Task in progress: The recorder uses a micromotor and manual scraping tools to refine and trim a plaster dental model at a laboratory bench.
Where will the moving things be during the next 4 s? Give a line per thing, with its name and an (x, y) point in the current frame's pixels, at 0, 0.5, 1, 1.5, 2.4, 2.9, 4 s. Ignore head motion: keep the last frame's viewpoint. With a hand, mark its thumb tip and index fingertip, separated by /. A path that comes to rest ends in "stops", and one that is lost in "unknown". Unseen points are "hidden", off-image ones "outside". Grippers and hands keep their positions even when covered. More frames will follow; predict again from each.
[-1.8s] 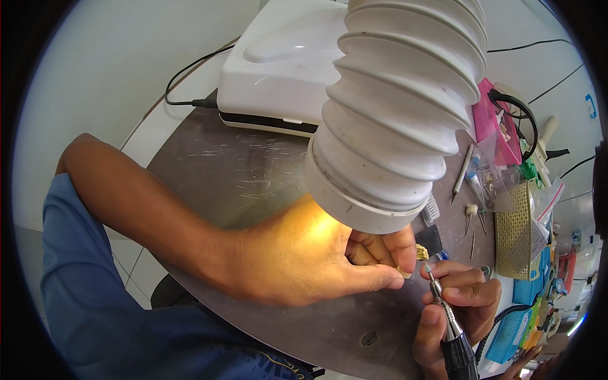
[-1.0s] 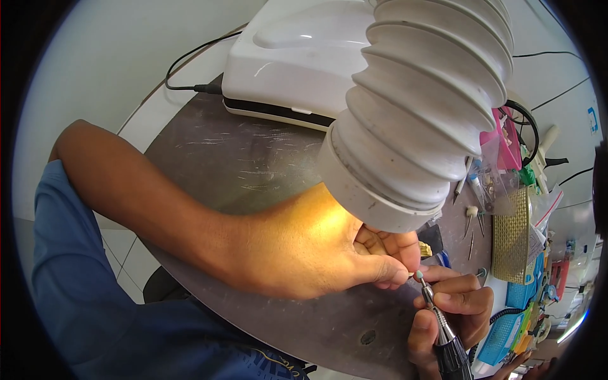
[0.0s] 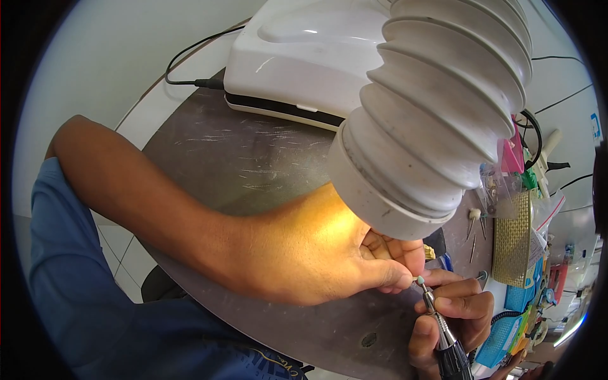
black micromotor handpiece: (451, 355) (453, 356) (453, 355) (452, 355) (454, 353) (453, 355) (491, 287)
left hand: (409, 281)/(405, 268) (408, 283)/(404, 267) (407, 279)/(403, 264) (405, 279)/(405, 261) (405, 279)/(404, 264) (404, 278)/(402, 262) (415, 249)/(417, 241)
right hand: (404, 327)/(446, 301) (409, 327)/(447, 301) (407, 331)/(446, 301) (408, 331)/(446, 301) (408, 332)/(445, 300) (407, 332)/(445, 301) (470, 301)/(484, 291)

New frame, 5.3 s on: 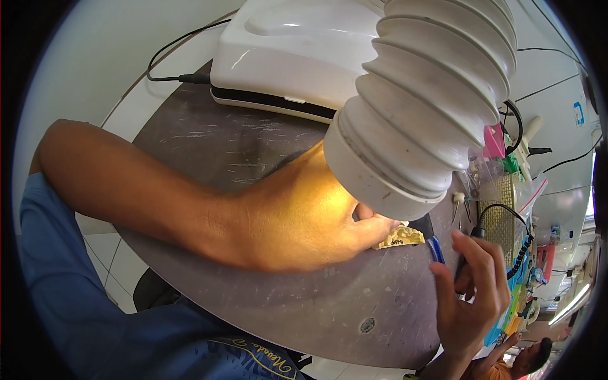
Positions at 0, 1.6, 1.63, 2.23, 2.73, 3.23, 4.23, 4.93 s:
yellow plaster dental model: (399, 237) (400, 251) (400, 250) (400, 251) (405, 249) (407, 247) (403, 251) (405, 259)
left hand: (392, 223)/(394, 213) (360, 263)/(377, 245) (361, 263)/(377, 245) (360, 263)/(376, 247) (362, 263)/(387, 242) (367, 240)/(391, 225) (373, 268)/(381, 242) (383, 262)/(374, 253)
right hand: (446, 262)/(463, 249) (417, 250)/(424, 247) (416, 250)/(423, 246) (411, 253)/(421, 249) (400, 258)/(430, 229) (398, 260)/(421, 234) (409, 261)/(435, 228) (404, 273)/(429, 239)

